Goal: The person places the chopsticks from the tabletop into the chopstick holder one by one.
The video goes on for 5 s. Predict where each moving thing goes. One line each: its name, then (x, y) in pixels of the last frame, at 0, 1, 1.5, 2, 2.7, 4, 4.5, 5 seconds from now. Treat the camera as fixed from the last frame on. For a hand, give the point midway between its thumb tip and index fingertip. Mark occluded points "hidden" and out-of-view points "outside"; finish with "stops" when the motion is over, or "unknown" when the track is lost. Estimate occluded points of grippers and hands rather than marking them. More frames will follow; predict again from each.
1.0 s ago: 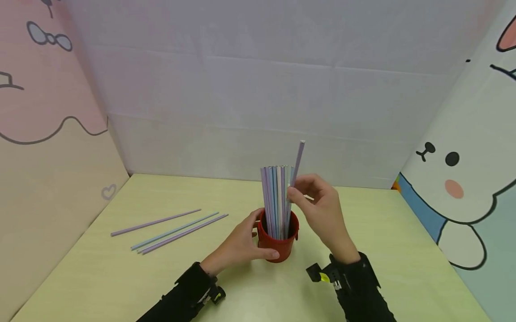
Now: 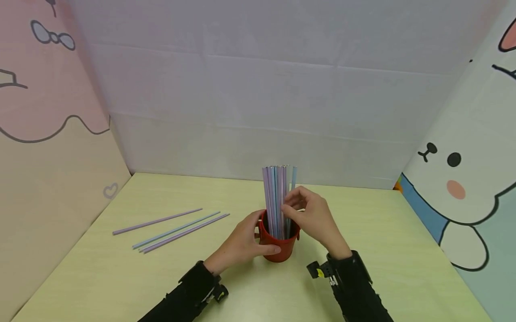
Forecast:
purple chopstick: (187, 233) (187, 233) (187, 233) (189, 239) (228, 263) (287, 264) (290, 227) (320, 184)
left hand: (275, 228) (187, 235) (170, 246) (168, 252) (196, 271) (260, 237) (253, 213) (271, 225)
right hand: (283, 205) (289, 230) (286, 241) (286, 243) (275, 251) (272, 266) (288, 231) (317, 184)

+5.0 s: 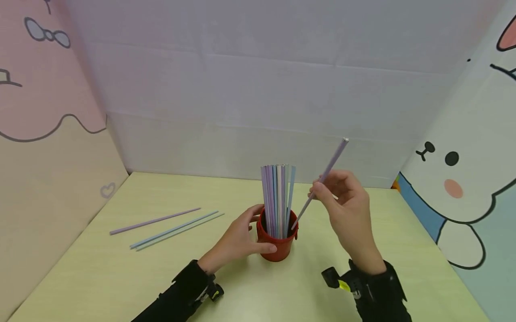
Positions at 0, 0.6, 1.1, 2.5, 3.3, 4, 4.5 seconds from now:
purple chopstick: (319, 184) (296, 196) (291, 201) hidden hidden hidden hidden
pale green chopstick: (181, 232) (181, 232) (181, 232) (181, 232) (185, 237) (215, 259) (261, 272)
left hand: (270, 225) (273, 227) (273, 227) (174, 239) (166, 248) (188, 266) (228, 273)
right hand: (316, 184) (293, 196) (291, 200) (291, 227) (290, 231) (281, 241) (261, 269)

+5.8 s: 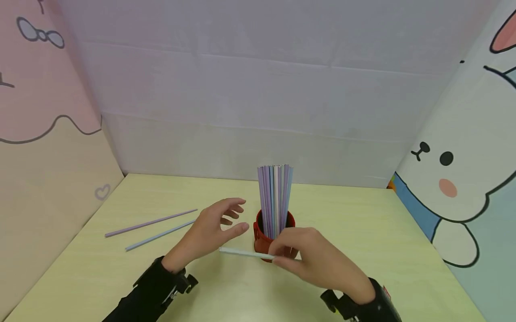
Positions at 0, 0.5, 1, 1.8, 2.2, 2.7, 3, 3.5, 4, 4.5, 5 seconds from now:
pale green chopstick: (277, 259) (289, 193) (290, 195) hidden hidden hidden hidden hidden hidden hidden hidden
light blue chopstick: (171, 231) (171, 231) (171, 231) (171, 231) (171, 231) (171, 231) (171, 231) (172, 234) (190, 251) (231, 270) (274, 272)
left hand: (247, 216) (263, 226) (269, 227) (269, 227) (243, 225) (175, 232) (158, 240) (152, 245) (161, 260) (197, 272) (239, 271)
right hand: (271, 261) (287, 200) (288, 196) (282, 208) (284, 209) (288, 233) (291, 239) (294, 242) (293, 242) (274, 259) (261, 273)

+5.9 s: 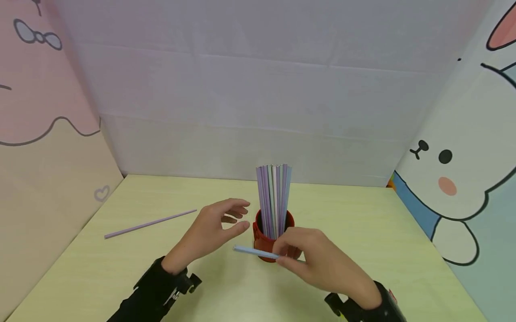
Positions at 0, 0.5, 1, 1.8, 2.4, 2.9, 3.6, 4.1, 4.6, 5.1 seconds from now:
light blue chopstick: (281, 259) (295, 200) (292, 194) hidden hidden hidden hidden hidden hidden hidden
purple chopstick: (151, 224) (151, 224) (151, 224) (151, 224) (151, 224) (151, 224) (155, 231) (189, 253) (255, 274) (274, 274)
left hand: (249, 217) (264, 224) (269, 229) (268, 229) (214, 216) (156, 224) (144, 236) (169, 258) (217, 274) (242, 275)
right hand: (275, 259) (293, 202) (292, 193) (283, 201) (290, 209) (293, 234) (297, 237) (289, 244) (259, 268) (261, 275)

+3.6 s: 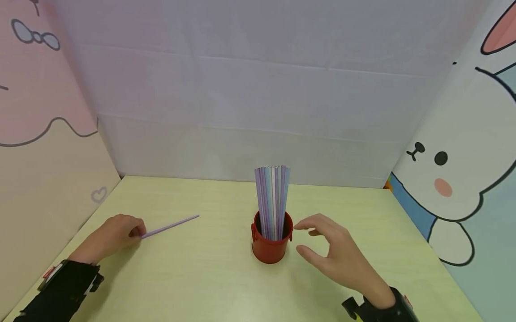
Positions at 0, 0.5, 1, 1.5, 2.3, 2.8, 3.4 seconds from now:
purple chopstick: (153, 233) (187, 254) (254, 275) (272, 275) (277, 229) (290, 190) hidden
left hand: (141, 238) (166, 259) (215, 275) (240, 276) (253, 221) (268, 228) (268, 228)
right hand: (295, 238) (287, 244) (258, 269) (260, 276) (280, 235) (288, 196) (278, 205)

